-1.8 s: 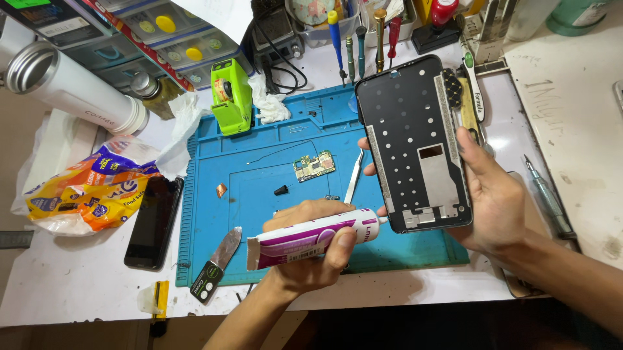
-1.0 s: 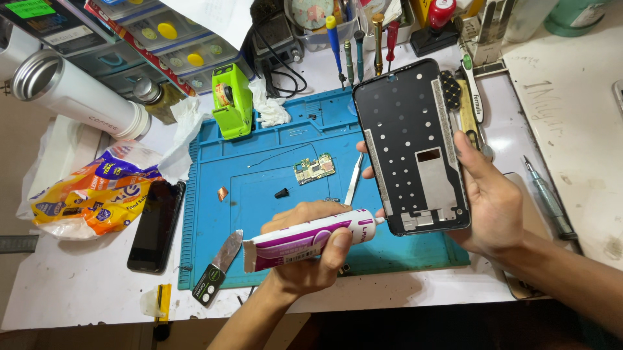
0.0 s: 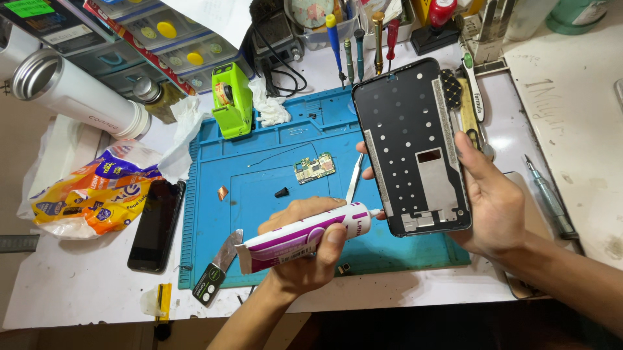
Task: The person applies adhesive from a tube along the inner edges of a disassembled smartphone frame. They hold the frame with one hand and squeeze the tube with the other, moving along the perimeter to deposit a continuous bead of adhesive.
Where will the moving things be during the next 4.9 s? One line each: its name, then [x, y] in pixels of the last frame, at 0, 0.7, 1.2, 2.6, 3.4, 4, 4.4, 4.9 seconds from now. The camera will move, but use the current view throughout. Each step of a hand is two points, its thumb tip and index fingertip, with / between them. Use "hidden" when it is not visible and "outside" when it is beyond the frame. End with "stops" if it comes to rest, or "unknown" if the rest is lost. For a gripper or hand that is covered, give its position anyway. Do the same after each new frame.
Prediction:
white and purple adhesive tube: [306, 238] [304, 240] [305, 239] [305, 238] [302, 238] [302, 237] [299, 233] [197, 224]
left hand: [341, 225]/[345, 205] [340, 227]/[340, 206] [340, 225]/[344, 207] [339, 224]/[337, 201] [337, 226]/[335, 203] [337, 223]/[333, 199] [330, 217]/[327, 196] [219, 211]/[218, 179]
right hand: [460, 131]/[384, 127] [456, 134]/[382, 130] [453, 135]/[380, 132] [459, 145]/[411, 133] [454, 138]/[377, 135] [454, 137]/[378, 137] [452, 139]/[376, 137] [455, 119]/[383, 126]

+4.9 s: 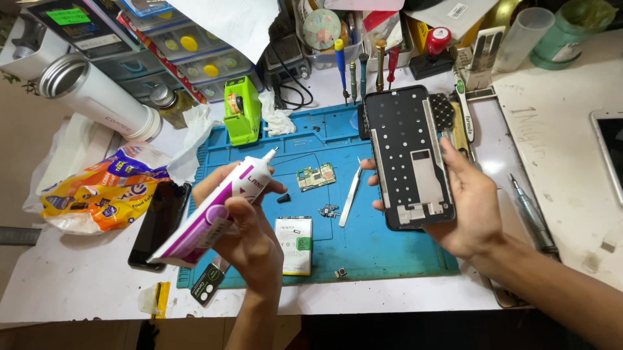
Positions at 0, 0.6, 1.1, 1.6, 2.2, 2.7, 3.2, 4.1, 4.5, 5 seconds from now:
black smartphone frame: [409, 157] [437, 157] [420, 159] [419, 156] [426, 135] [434, 76] [437, 78] [441, 80] [440, 82] [436, 92]
white and purple adhesive tube: [214, 212] [340, 282] [354, 274] [362, 269] [357, 246] [359, 188] [365, 194] [361, 201] [364, 206] [343, 206]
left hand: [236, 201]/[234, 175] [363, 270]/[354, 243] [379, 268]/[368, 241] [387, 265]/[375, 239] [393, 244]/[381, 220] [401, 190]/[395, 163] [404, 194]/[397, 167] [400, 194]/[389, 172] [405, 197]/[391, 174] [383, 196]/[374, 175]
right hand: [446, 135]/[382, 139] [482, 161]/[407, 139] [461, 167]/[392, 143] [458, 168]/[387, 143] [476, 143]/[387, 122] [489, 75]/[391, 65] [484, 82]/[392, 72] [486, 85]/[395, 72] [486, 86]/[395, 74] [479, 92]/[400, 78]

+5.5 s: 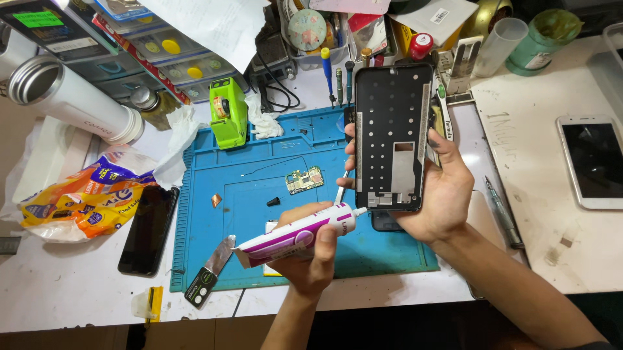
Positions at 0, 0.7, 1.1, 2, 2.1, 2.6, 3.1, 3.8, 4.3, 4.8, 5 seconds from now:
black smartphone frame: [391, 138] [401, 137] [403, 136] [405, 133] [405, 134] [413, 132] [428, 129] stops
white and purple adhesive tube: [298, 236] [355, 245] [352, 244] [348, 248] [345, 248] [343, 253] [363, 262] [366, 261] [370, 262] [353, 260] [352, 260]
left hand: [331, 222]/[318, 211] [386, 229]/[374, 212] [383, 228]/[372, 212] [376, 228]/[366, 212] [374, 228]/[362, 213] [371, 230]/[357, 217] [387, 240]/[366, 226] [390, 240]/[368, 225] [398, 240]/[375, 225] [376, 237]/[356, 223] [376, 237]/[357, 224]
right hand: [430, 129]/[353, 125] [438, 132]/[366, 121] [438, 132]/[368, 117] [439, 131]/[369, 116] [439, 132]/[370, 115] [448, 132]/[378, 108] [463, 134]/[391, 108] stops

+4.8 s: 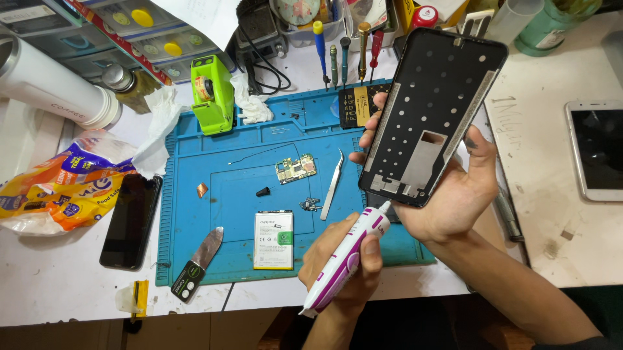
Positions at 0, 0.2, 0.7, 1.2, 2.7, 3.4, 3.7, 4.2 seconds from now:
black smartphone frame: [432, 118] [432, 118] [433, 113] [434, 102] [440, 101] stops
white and purple adhesive tube: [345, 260] [344, 260] [304, 224] [319, 218] [340, 225] stops
left hand: [370, 236]/[349, 219] [370, 236]/[350, 221] [333, 216]/[326, 192] [350, 199]/[340, 185] [367, 206]/[351, 190] [363, 205]/[346, 188] stops
right hand: [474, 126]/[391, 94] [473, 126]/[392, 94] [473, 122]/[386, 90] [472, 112]/[394, 76] [473, 116]/[397, 79] stops

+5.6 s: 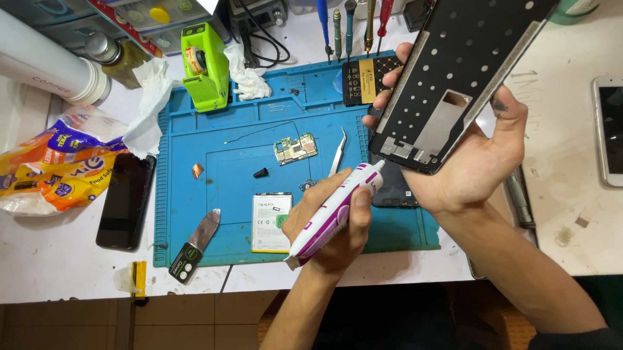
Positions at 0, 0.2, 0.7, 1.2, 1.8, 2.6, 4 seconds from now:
black smartphone frame: [461, 73] [461, 73] [461, 73] [461, 73] [462, 72] [439, 77] [342, 89]
white and purple adhesive tube: [335, 214] [330, 213] [323, 211] [331, 212] [328, 212] [293, 156] [217, 117]
left hand: [363, 189]/[345, 172] [357, 188]/[340, 171] [348, 186]/[332, 170] [357, 187]/[341, 170] [354, 190]/[339, 171] [289, 147]/[282, 106] [213, 105]/[237, 72]
right hand: [500, 92]/[410, 49] [500, 93]/[407, 49] [502, 91]/[407, 49] [501, 91]/[410, 49] [503, 89]/[409, 49] [481, 90]/[420, 41] [419, 110]/[396, 116]

